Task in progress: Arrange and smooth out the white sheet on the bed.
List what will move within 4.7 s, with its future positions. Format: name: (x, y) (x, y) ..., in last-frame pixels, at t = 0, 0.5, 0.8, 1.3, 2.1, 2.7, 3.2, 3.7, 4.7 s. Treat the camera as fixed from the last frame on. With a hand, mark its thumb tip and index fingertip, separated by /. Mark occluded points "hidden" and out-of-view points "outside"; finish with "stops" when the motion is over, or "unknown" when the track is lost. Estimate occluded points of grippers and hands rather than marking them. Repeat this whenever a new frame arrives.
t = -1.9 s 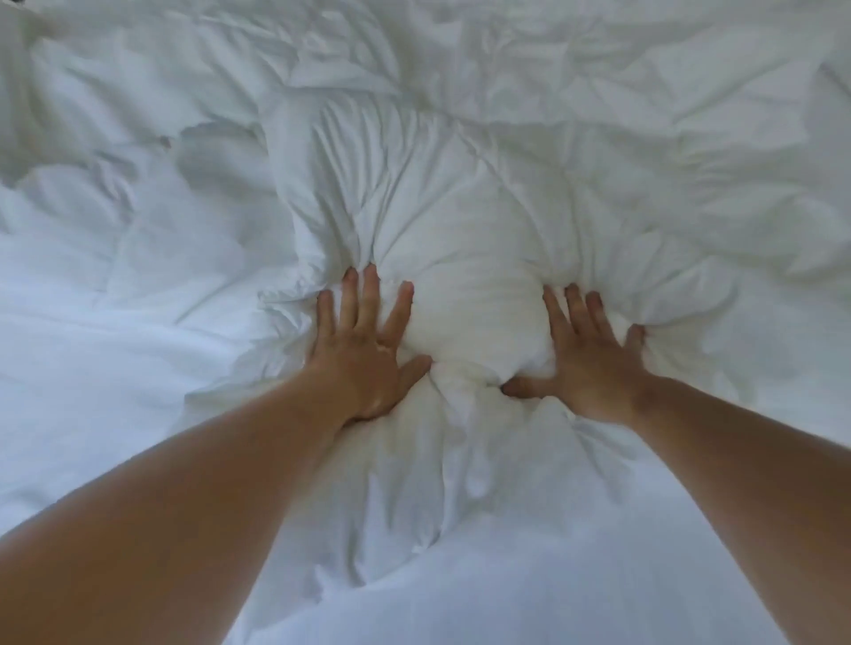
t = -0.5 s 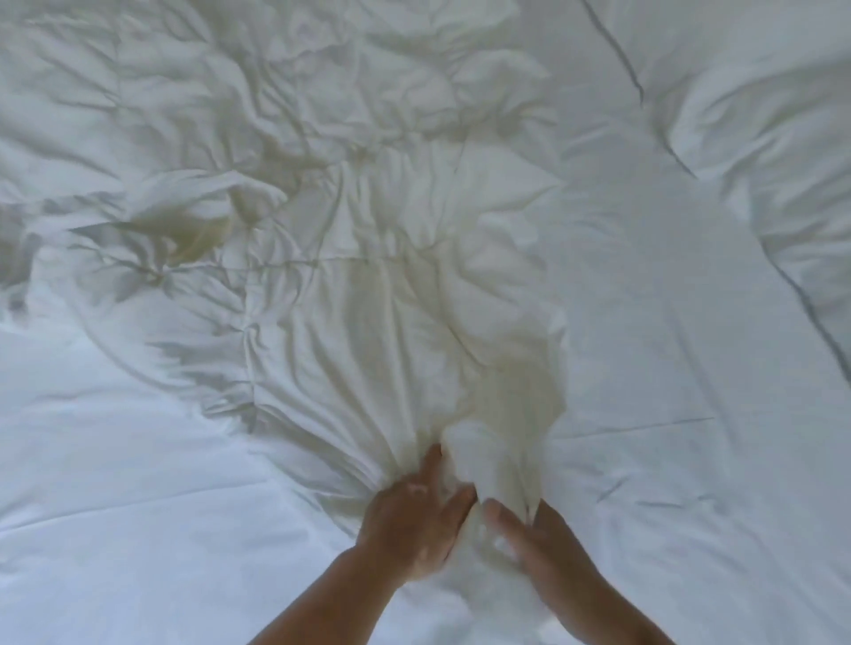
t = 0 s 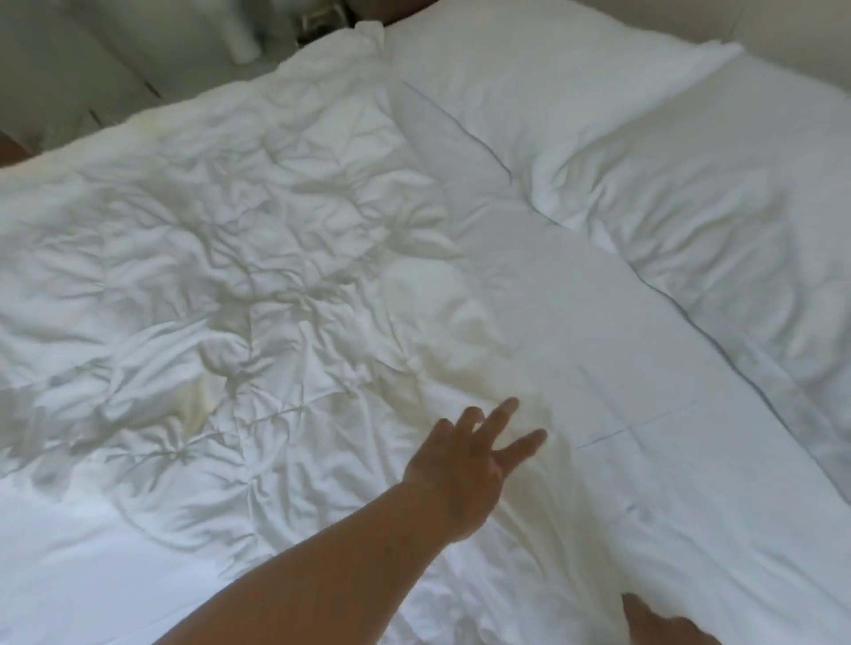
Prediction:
white quilted duvet: (280, 326) (288, 309) (372, 321) (479, 318) (553, 380) (504, 364) (481, 354) (534, 365) (255, 352)
left hand: (483, 464)/(539, 415) (573, 455)/(574, 444) (507, 420)/(524, 406) (693, 462)/(678, 428) (716, 479)/(705, 454) (724, 491)/(716, 479) (702, 488)/(701, 455) (724, 452)/(704, 436) (176, 553)/(184, 483)

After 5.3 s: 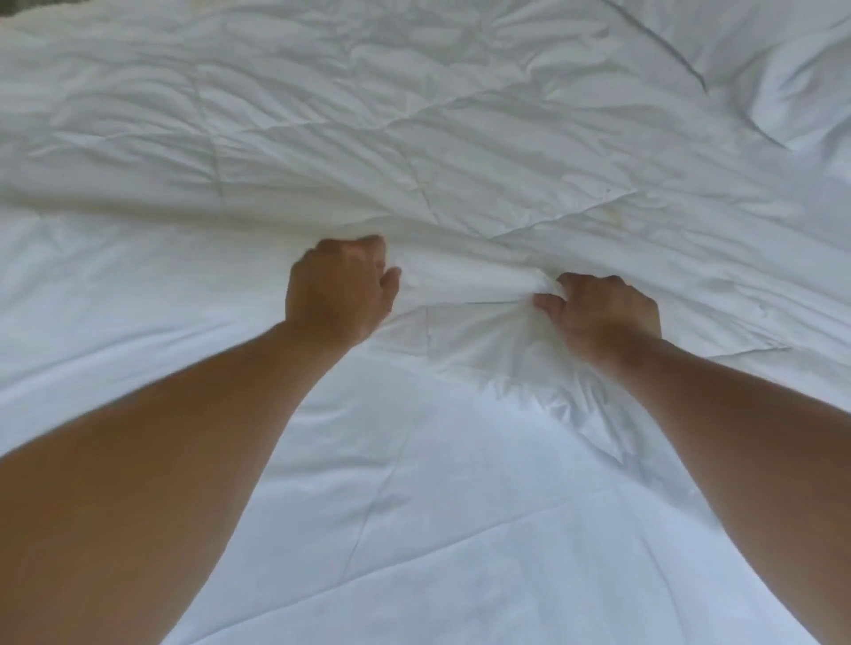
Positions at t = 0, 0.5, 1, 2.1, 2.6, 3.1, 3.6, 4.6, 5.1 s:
white quilted duvet: (425, 199) (436, 216) (429, 216) (383, 210) (342, 275) (321, 344) (326, 451) (214, 622) outside
left hand: (398, 271)/(372, 271) (420, 333)/(428, 319) (393, 404)/(357, 408) (391, 364)/(393, 374) (321, 524)/(313, 543) (303, 604)/(302, 611) outside outside outside
right hand: (540, 287)/(561, 296) (521, 297)/(535, 301) (452, 441)/(453, 417) (484, 323)/(488, 332) (455, 454)/(448, 410) outside/(357, 624) outside outside outside

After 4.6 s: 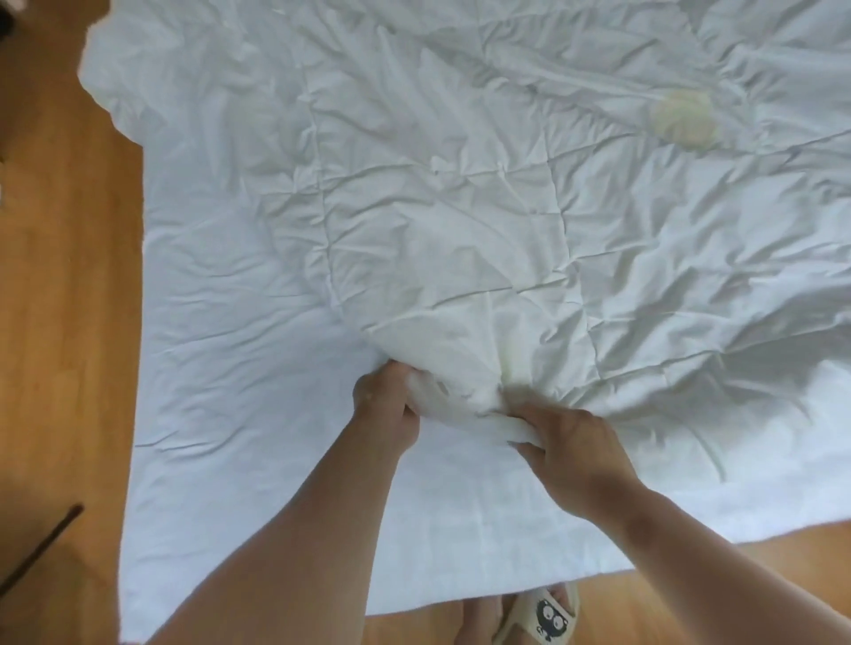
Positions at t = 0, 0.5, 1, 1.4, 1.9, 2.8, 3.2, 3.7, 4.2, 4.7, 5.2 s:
white quilted duvet: (519, 206) (511, 250) (460, 275) (420, 273) (391, 303) (282, 335) (285, 346) (269, 335) (178, 366) (186, 349) (58, 400)
left hand: (418, 362)/(410, 360) (411, 532)/(386, 535) (366, 458)/(376, 461) (280, 493)/(297, 486) (240, 528)/(242, 507) (85, 612)/(127, 565) (153, 530)/(176, 525) (83, 523)/(159, 513) outside (20, 577)/(81, 540) outside
right hand: (512, 439)/(504, 409) (540, 555)/(531, 541) (429, 562)/(428, 514) (413, 565)/(397, 520) (364, 589)/(333, 530) (296, 572)/(277, 539) (233, 601)/(194, 537) (279, 623)/(246, 605) (222, 617)/(196, 615) outside/(78, 604) outside

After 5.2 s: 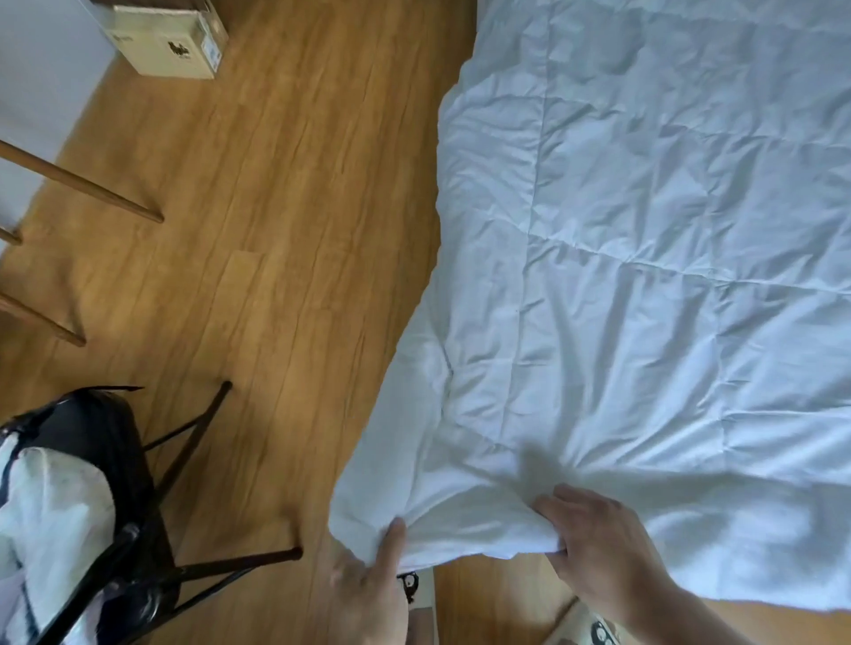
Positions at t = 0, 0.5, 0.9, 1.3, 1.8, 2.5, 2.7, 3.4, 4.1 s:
white quilted duvet: (638, 299) (653, 343) (767, 326) (799, 339) outside outside outside outside outside
left hand: (418, 524)/(396, 489) (381, 510)/(355, 511) (564, 534)/(564, 487) (694, 551)/(722, 520) outside outside outside outside outside
right hand: (554, 552)/(547, 528) (532, 573)/(510, 544) (645, 561)/(654, 510) outside/(850, 529) outside outside outside outside outside

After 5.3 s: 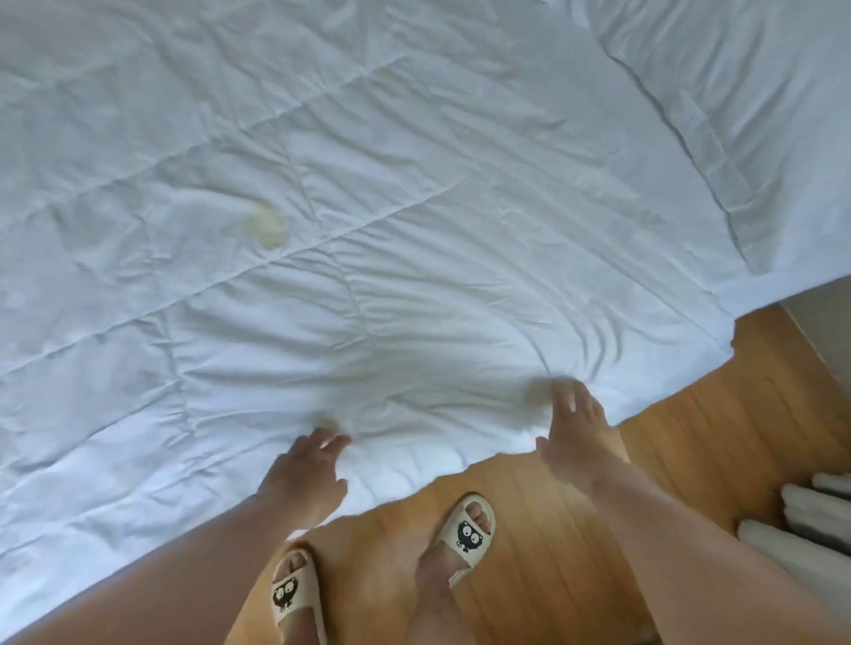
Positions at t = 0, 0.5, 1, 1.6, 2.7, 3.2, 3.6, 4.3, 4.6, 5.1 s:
white quilted duvet: (306, 259) (306, 259) (306, 259) (306, 259) outside outside outside outside outside outside
left hand: (346, 472)/(348, 429) outside outside outside outside unknown
right hand: (544, 434)/(556, 377) (284, 616)/(314, 569) outside outside outside outside outside outside outside outside

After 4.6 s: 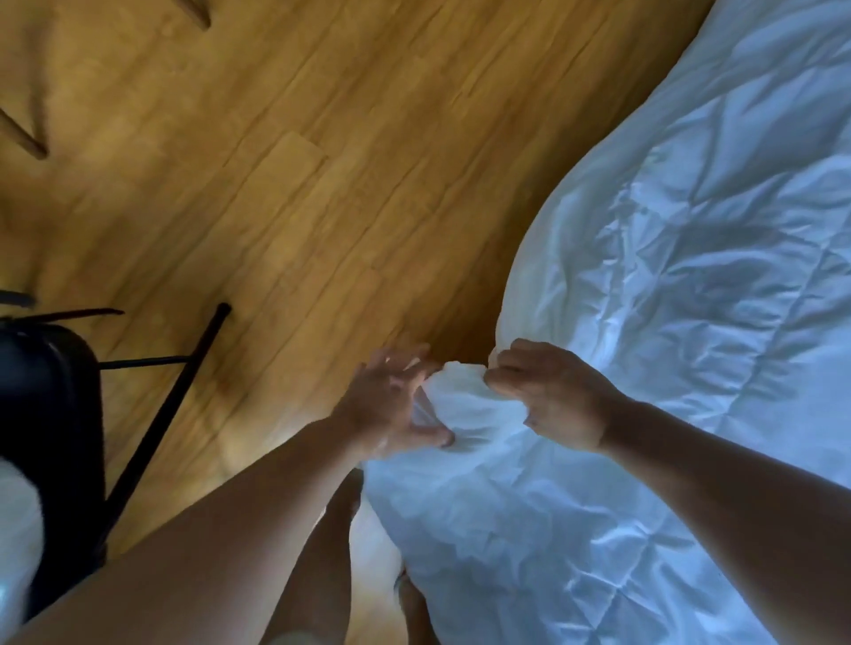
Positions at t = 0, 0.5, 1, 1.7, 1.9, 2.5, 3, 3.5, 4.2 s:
white quilted duvet: (691, 319) (710, 436) outside hidden hidden hidden hidden hidden hidden
left hand: (453, 440)/(441, 359) (447, 549)/(407, 509) outside/(681, 637) unknown
right hand: (545, 408)/(504, 390) (519, 454)/(527, 408) outside unknown

